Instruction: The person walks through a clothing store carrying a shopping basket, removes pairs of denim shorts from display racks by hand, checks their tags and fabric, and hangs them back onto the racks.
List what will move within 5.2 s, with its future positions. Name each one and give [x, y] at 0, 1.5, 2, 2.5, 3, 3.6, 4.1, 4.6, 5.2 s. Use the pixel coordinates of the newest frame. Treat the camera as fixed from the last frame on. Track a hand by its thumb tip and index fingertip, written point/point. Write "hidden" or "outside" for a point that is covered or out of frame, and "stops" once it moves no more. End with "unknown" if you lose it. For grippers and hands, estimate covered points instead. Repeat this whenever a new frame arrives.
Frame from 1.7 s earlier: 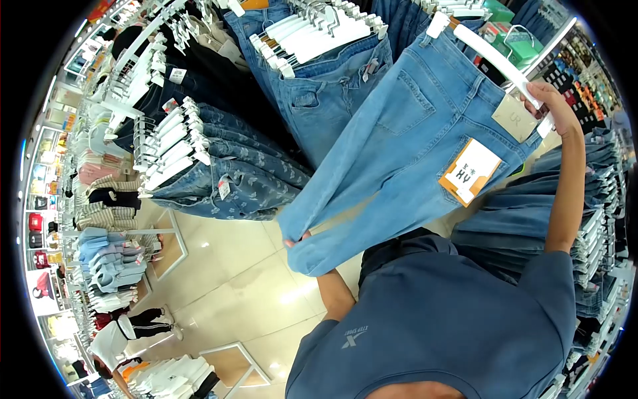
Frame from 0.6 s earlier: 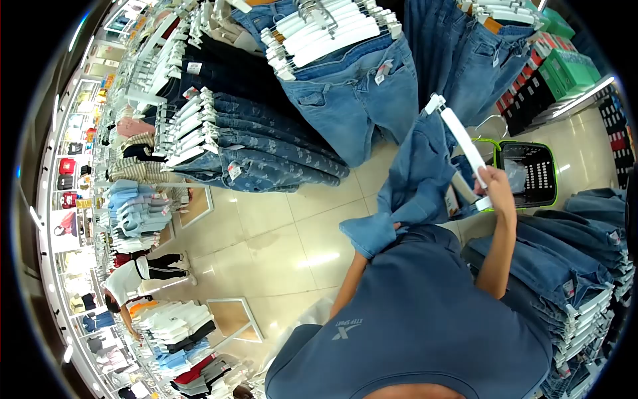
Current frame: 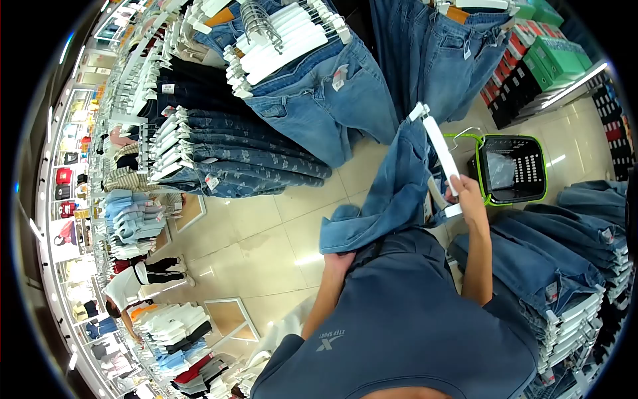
light blue jeans on a white clip hanger: [404, 182] [360, 165] [355, 164] [344, 165] [335, 192] [325, 187] [328, 185] [322, 166] [321, 111]
left hand: [335, 222]/[348, 219] [332, 212]/[320, 189] [317, 197]/[307, 182] [281, 184]/[281, 183] [253, 191]/[253, 194] [241, 177]/[243, 176] [251, 172]/[253, 169] [242, 147]/[245, 147] [240, 86]/[244, 87]
right hand: [452, 176]/[448, 185] [329, 169]/[332, 175] [312, 167]/[313, 168] [292, 174]/[288, 174] [402, 138]/[405, 122] [374, 122]/[371, 126] [377, 122]/[375, 132] [368, 95]/[366, 106] [338, 34]/[340, 49]

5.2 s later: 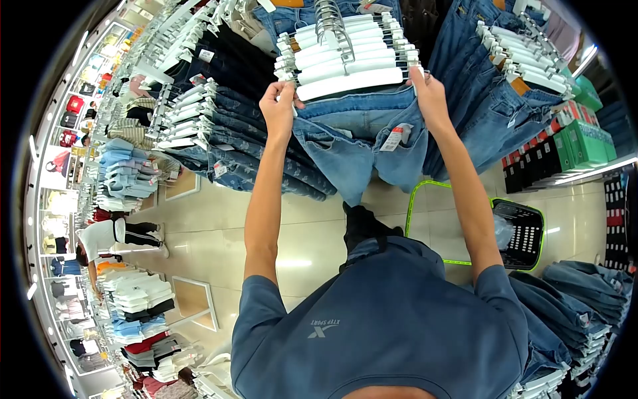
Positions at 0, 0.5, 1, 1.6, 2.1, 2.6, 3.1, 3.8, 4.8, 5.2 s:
left hand: [291, 84]/[294, 86] [300, 123]/[286, 114] [325, 151]/[319, 144] [381, 165]/[383, 162] [387, 163]/[394, 164] [385, 169]/[392, 169] [343, 239]/[345, 241] [342, 243]/[342, 246] stops
right hand: [413, 69]/[408, 84] [415, 109]/[409, 101] [414, 139]/[410, 136] [413, 141]/[410, 138] [416, 142]/[413, 139] [417, 143]/[417, 143] [435, 261]/[436, 260] [430, 236]/[428, 238] [409, 240]/[412, 243] [404, 242]/[409, 241]

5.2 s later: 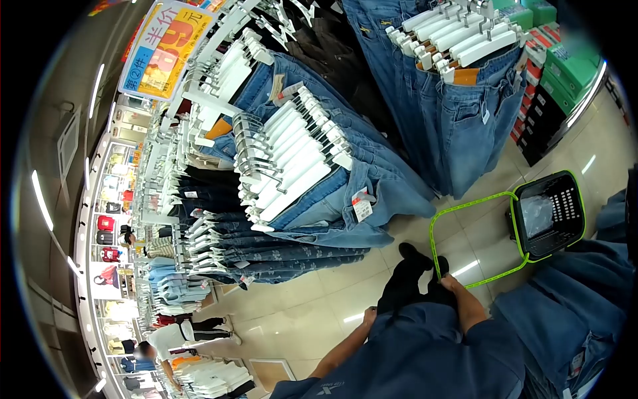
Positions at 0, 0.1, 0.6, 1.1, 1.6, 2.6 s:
black shopping basket with green handle: [547, 214] [547, 214] [545, 214] [549, 209] [549, 202] [587, 193]
left hand: [380, 306]/[378, 308] [379, 309]/[377, 310] [386, 300]/[389, 301] [390, 263]/[393, 266] [396, 250]/[398, 252] [449, 229]/[450, 230]
right hand: [437, 281]/[445, 276] [434, 281]/[444, 276] [437, 279]/[443, 283] [455, 266]/[463, 269] [472, 258]/[481, 261] [520, 244]/[525, 244]

